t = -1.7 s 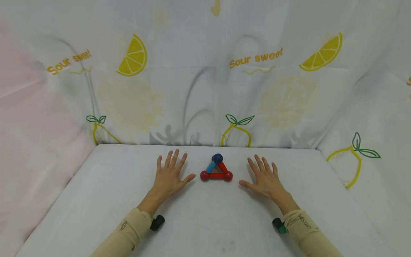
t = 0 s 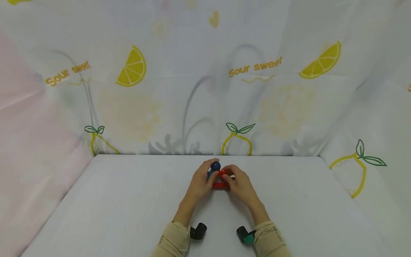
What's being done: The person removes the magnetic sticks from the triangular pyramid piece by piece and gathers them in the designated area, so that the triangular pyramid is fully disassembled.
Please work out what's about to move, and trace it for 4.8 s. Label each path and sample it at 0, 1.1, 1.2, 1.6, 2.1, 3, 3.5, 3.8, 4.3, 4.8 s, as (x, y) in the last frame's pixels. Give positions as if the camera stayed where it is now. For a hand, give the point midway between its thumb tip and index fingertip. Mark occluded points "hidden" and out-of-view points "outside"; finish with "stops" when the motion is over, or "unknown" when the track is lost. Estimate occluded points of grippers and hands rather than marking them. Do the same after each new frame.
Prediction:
dark blue magnetic ball: (216, 166) (192, 183) (194, 185) (195, 189) (196, 189) (200, 170) (204, 166) stops
red magnetic ball: (208, 191) (208, 191) (214, 194) (215, 195) (219, 196) (226, 198) (229, 199) (227, 199) (223, 201) (226, 205)
light blue magnetic stick: (209, 174) (202, 190) (204, 192) (207, 195) (207, 194) (213, 198) (213, 198) (213, 198) (211, 199) (196, 188)
light blue magnetic stick: hidden (203, 179) (204, 180) (207, 178) (213, 180) stops
red magnetic stick: hidden (213, 186) hidden hidden hidden (225, 190) stops
red magnetic stick: (220, 186) (220, 186) (221, 188) (224, 195) hidden hidden (234, 196) (234, 196) (235, 198) (236, 201)
red magnetic stick: (223, 173) (246, 187) (248, 188) (252, 191) (259, 192) stops
left hand: (214, 167) (191, 185) (192, 185) (194, 191) (195, 192) (198, 171) (202, 165) (197, 171) (211, 201) (197, 190)
right hand: (220, 175) (218, 179) (207, 180) (203, 180) (202, 197) (219, 195) (219, 200) (219, 200) (218, 200) (220, 203)

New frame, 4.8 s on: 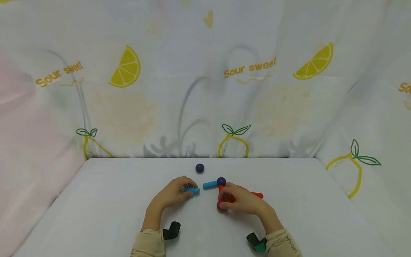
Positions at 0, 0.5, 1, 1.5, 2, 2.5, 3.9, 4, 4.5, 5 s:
dark blue magnetic ball: (221, 182) (224, 186) (223, 189) (225, 188) (220, 192) (219, 194) (212, 189) (211, 189) (211, 165) hidden
red magnetic ball: (222, 206) (224, 210) (227, 215) (227, 214) (228, 218) (228, 220) (232, 221) (232, 221) (232, 221) (229, 219)
light blue magnetic stick: (192, 191) (186, 183) stops
light blue magnetic stick: (210, 185) (212, 188) (212, 192) (188, 187) (186, 187) stops
red magnetic stick: (221, 191) (224, 198) (225, 202) (225, 200) (224, 204) (224, 206) (222, 211) (222, 211) (222, 211) (221, 207)
red magnetic stick: (232, 203) (233, 205) (234, 209) (235, 208) (235, 211) (235, 212) (236, 212) (236, 212) (236, 212) (233, 207)
red magnetic stick: (258, 195) (260, 197) (262, 200) (266, 200) (260, 196) (260, 196) (257, 191) stops
left hand: (193, 193) (186, 182) (210, 193) (187, 188) (190, 184) (214, 190) (211, 189) (210, 189) (211, 167) (212, 175)
right hand: (217, 206) (219, 190) (219, 188) (224, 190) (223, 195) (221, 196) (221, 198) (221, 198) (223, 195) (220, 214)

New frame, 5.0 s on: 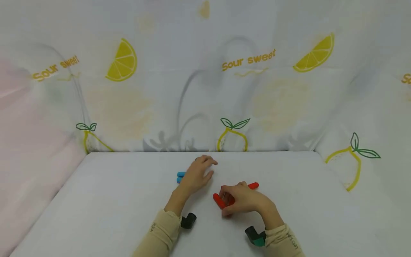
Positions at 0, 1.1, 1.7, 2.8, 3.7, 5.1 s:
red magnetic ball: (227, 212) (218, 196) (218, 195) (209, 189) (189, 162) (188, 163)
red magnetic stick: (219, 201) (189, 189) (182, 186) stops
red magnetic stick: (231, 201) (226, 192) (228, 190) (224, 192) (221, 193) (215, 194)
red magnetic stick: hidden (226, 178) (227, 177) (225, 179) (218, 180) (216, 182)
left hand: (210, 170) (188, 192) (181, 187) (208, 191) (189, 160) (208, 197)
right hand: (218, 208) (213, 197) (220, 194) (216, 196) (212, 195) (226, 197)

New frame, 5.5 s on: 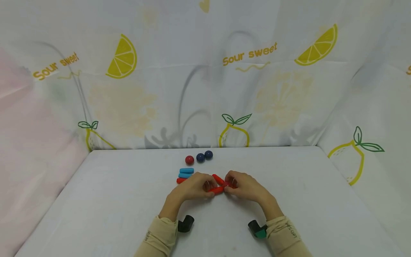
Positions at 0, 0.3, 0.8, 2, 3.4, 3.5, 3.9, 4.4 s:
red magnetic ball: (228, 186) (228, 186) (228, 186) (223, 190) (224, 191) (224, 190) (218, 190) (221, 189)
red magnetic stick: (216, 190) (213, 194) (189, 184) hidden (186, 186) stops
red magnetic stick: (218, 179) (217, 182) (217, 182) (212, 187) (186, 190) (185, 190) (183, 191) (180, 192)
left hand: (211, 194) (207, 195) (184, 186) (209, 190) (180, 191) (179, 191) (204, 186) (220, 189)

